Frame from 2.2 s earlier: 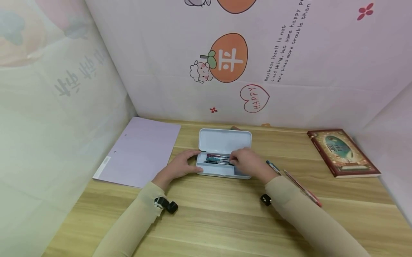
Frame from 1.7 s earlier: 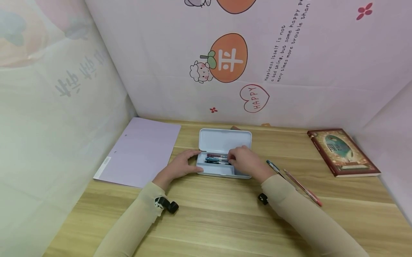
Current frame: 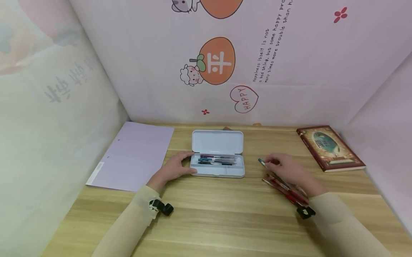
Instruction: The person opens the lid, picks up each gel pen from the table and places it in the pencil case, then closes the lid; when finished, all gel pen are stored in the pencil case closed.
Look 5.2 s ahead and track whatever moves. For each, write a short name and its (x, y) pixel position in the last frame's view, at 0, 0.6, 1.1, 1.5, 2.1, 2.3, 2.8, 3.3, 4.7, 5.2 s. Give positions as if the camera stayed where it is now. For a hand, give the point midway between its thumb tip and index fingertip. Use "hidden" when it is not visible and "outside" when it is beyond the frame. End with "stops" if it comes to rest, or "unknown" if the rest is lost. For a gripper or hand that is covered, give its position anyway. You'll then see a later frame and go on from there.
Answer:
pink gel pen: (288, 179) (288, 179) (288, 179) (289, 179) (289, 175) (285, 171) (259, 163) (241, 159) (223, 156) (222, 156)
right hand: (269, 163) (298, 180) (301, 187) (299, 186) (299, 181) (294, 177) (269, 171) (250, 163) (233, 157) (232, 157)

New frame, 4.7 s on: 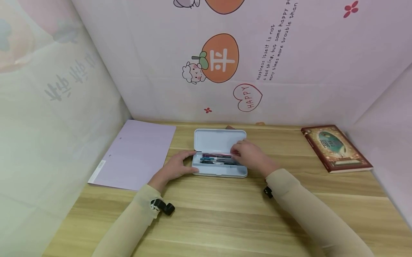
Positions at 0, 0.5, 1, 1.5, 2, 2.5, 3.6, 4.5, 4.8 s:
blue-capped gel pen: (276, 173) (276, 173) (276, 173) (276, 173) (276, 173) (276, 172) (275, 171) (245, 157) (234, 157)
right hand: (236, 156) (235, 157) (237, 156) (256, 157) (278, 166) (285, 176) (285, 176) (255, 162) (245, 162)

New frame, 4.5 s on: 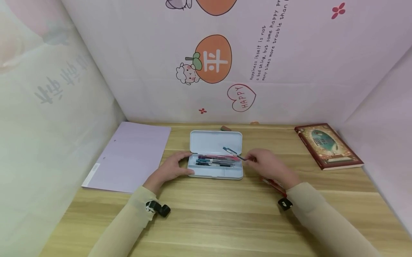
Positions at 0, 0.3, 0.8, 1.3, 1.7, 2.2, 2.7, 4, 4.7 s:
blue-capped gel pen: (239, 156) (229, 156) (222, 158) (216, 161) stops
right hand: (249, 162) (240, 161) (233, 162) (230, 162) (230, 162) (231, 162) (234, 163) (269, 170) (283, 182)

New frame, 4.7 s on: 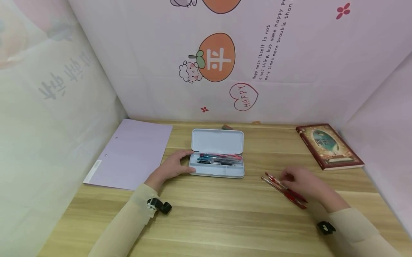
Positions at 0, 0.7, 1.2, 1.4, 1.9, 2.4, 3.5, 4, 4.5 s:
gel pen with magenta grip: (283, 186) (284, 185) (284, 181) (282, 177) (271, 169) (251, 165) (220, 161) stops
right hand: (285, 181) (289, 188) (289, 183) (288, 180) (276, 171) (258, 167) (227, 161) stops

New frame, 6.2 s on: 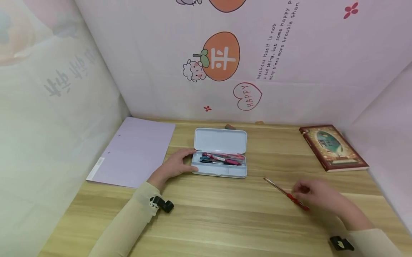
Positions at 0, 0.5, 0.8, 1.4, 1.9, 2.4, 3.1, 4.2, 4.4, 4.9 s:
red gel pen: (286, 193) (286, 194) (285, 192) (272, 173) (248, 163) (231, 161) (223, 162) stops
right hand: (296, 195) (293, 200) (294, 198) (278, 177) (255, 167) (238, 165) (228, 164) (244, 143) (251, 138) (249, 137)

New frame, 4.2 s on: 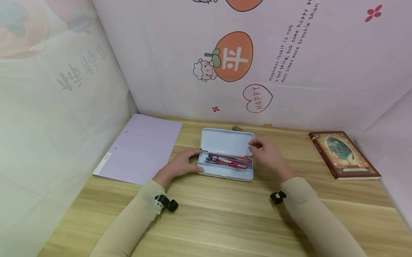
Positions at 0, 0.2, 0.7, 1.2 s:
right hand: (253, 146) (260, 141) (257, 139) (261, 142)

